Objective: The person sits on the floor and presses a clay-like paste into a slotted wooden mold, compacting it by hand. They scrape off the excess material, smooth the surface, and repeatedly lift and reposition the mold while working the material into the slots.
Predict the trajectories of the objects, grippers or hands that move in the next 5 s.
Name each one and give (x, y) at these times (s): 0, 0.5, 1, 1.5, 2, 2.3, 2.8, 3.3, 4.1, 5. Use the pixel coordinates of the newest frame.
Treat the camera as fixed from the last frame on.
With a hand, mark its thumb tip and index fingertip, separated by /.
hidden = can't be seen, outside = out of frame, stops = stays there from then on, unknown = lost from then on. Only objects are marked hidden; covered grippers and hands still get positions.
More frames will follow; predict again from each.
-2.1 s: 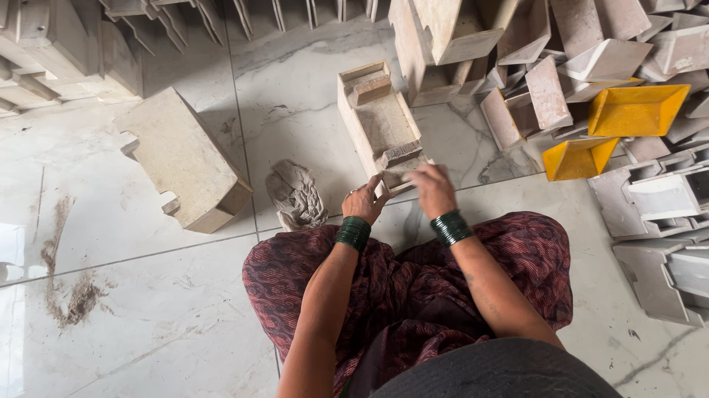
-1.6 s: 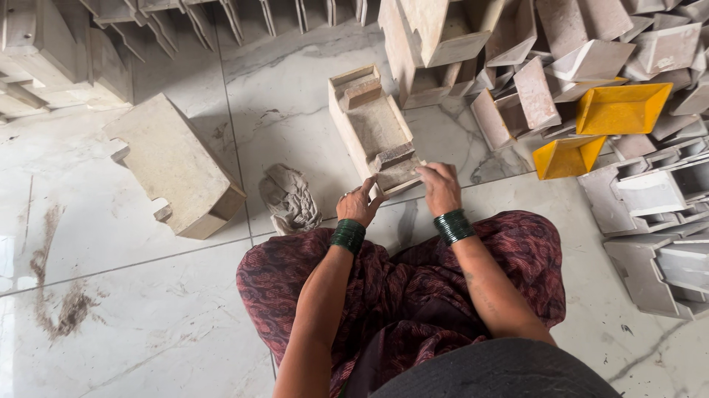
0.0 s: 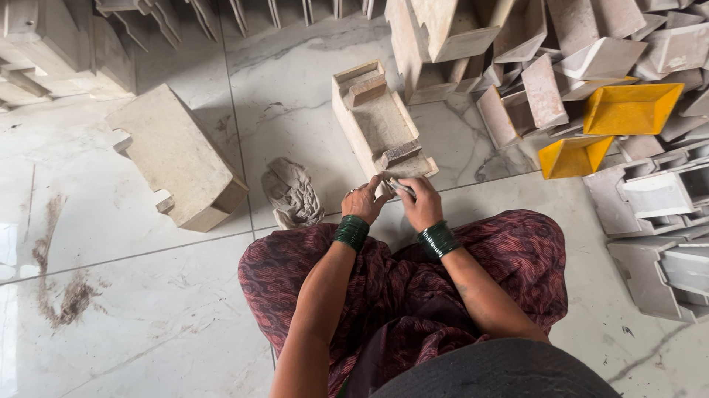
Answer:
small folded piece of sandpaper: (399, 187) (410, 180) (406, 189) (418, 196) (391, 177) (386, 178) (373, 172) (371, 177) (373, 177) (381, 180)
left hand: (390, 196)/(381, 174) (389, 199)/(383, 164) (400, 197)/(397, 180) (404, 192)/(411, 188) (387, 185)/(381, 177) (383, 187)/(374, 176) (371, 181)/(365, 177) (368, 184)/(363, 180) (370, 185)/(365, 180) (373, 186)/(374, 174)
right hand: (402, 185)/(406, 176) (412, 183)/(413, 173) (408, 194)/(406, 181) (456, 164)/(457, 150) (453, 185)/(450, 172) (540, 391)/(519, 354) outside outside outside (432, 208)/(446, 175)

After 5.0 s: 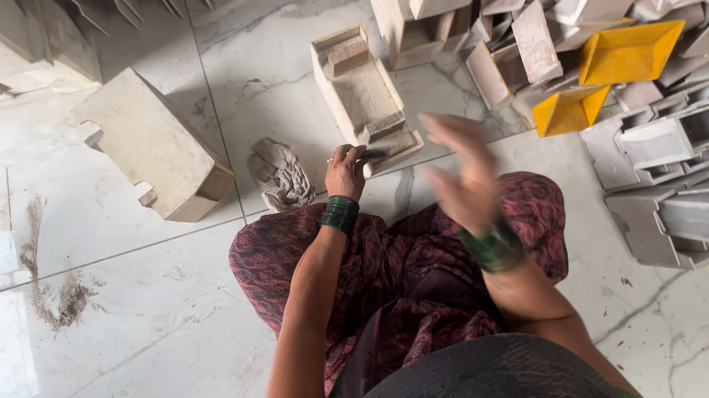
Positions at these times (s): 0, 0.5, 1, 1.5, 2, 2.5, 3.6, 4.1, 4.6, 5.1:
open wooden mold with two crossbars: (362, 102) (362, 98) (361, 99) (362, 101) (363, 100) (363, 100) (365, 101) (363, 101) (367, 116) (371, 113)
small folded piece of sandpaper: (372, 154) (406, 154) (417, 146) (405, 161) (390, 165) (382, 164) (431, 128) (405, 153) (367, 191) (352, 145)
left hand: (365, 161)/(364, 148) (380, 170)/(369, 139) (377, 178)/(365, 152) (380, 178)/(368, 153) (383, 178)/(370, 157) (380, 177)/(369, 155) (386, 172)/(357, 139) (353, 171)/(341, 143) (332, 168)/(298, 131) (336, 166)/(329, 139)
right hand: (424, 176)/(437, 140) (407, 155)/(407, 148) (406, 158)/(411, 153) (403, 161)/(405, 155) (401, 164)/(403, 159) (396, 166)/(399, 159) (423, 131)/(432, 120) (401, 153)/(406, 152) (373, 193)/(368, 180) (354, 142)/(341, 138)

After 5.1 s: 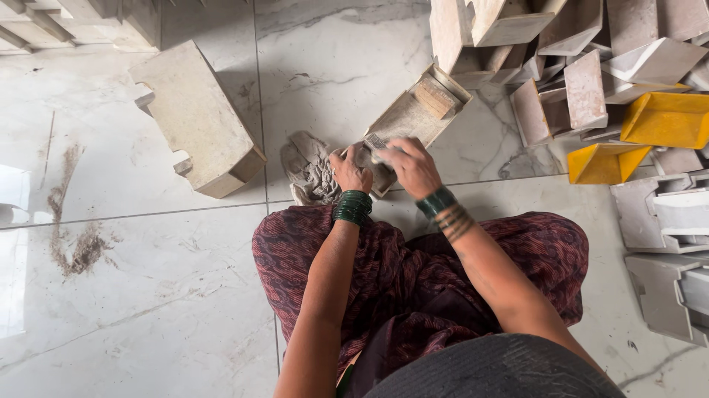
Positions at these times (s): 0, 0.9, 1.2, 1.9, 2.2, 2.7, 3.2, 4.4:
small folded piece of sandpaper: (383, 154) (390, 167) (368, 143) (376, 146) (386, 147) (410, 160) (411, 164) (391, 147)
right hand: (386, 151)/(374, 146) (396, 163)/(383, 162) (374, 135)/(364, 133) (381, 149)/(374, 147) (389, 150)/(387, 144) (406, 162)/(407, 154) (407, 164)/(407, 154) (402, 154)/(395, 146)

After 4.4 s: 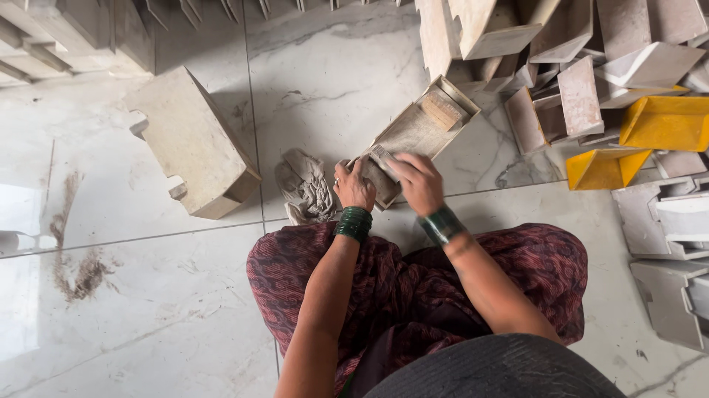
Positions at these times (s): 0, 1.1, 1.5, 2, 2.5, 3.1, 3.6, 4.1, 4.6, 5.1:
small folded piece of sandpaper: (387, 159) (388, 161) (399, 175) (383, 158) (384, 153) (384, 156) (386, 151) (395, 155) stops
right hand: (398, 166)/(391, 158) (402, 168)/(391, 161) (405, 179)/(397, 169) (396, 164)/(387, 155) (394, 158)/(385, 148) (398, 163)/(388, 155) (392, 150)/(385, 141) (403, 158)/(398, 150) (396, 158)/(394, 150) (397, 166)/(394, 156)

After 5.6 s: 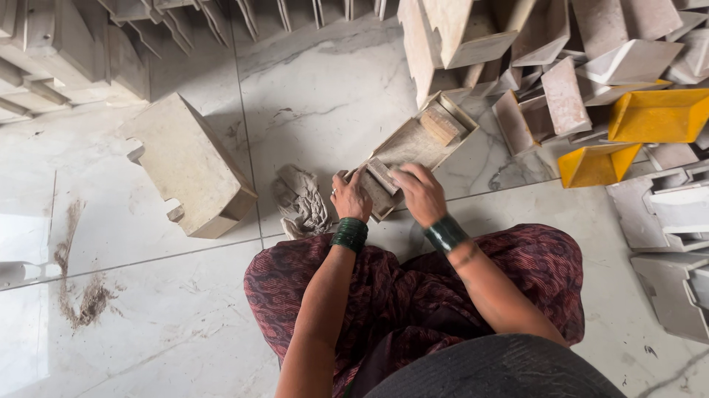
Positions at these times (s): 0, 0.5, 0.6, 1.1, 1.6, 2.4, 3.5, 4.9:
right hand: (400, 180)/(393, 172) (397, 177)/(405, 168) (398, 174)/(404, 167) (388, 173)/(389, 161) (404, 187)/(400, 178) (390, 169)/(385, 167) (389, 180)/(386, 177) (384, 167)/(382, 162)

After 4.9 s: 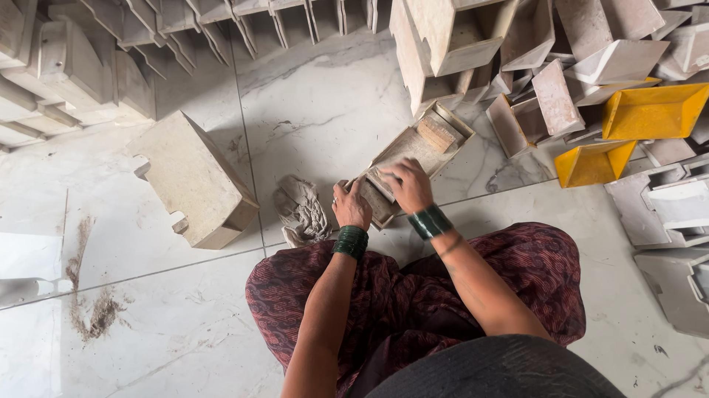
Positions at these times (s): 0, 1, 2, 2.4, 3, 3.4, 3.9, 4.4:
open wooden mold with two crossbars: (405, 161) (405, 158) (416, 153) stops
left hand: (358, 199)/(362, 177) (362, 203)/(361, 173) (390, 208)/(363, 174) (405, 218)/(371, 176) (407, 217)/(370, 174) (401, 216)/(370, 175) stops

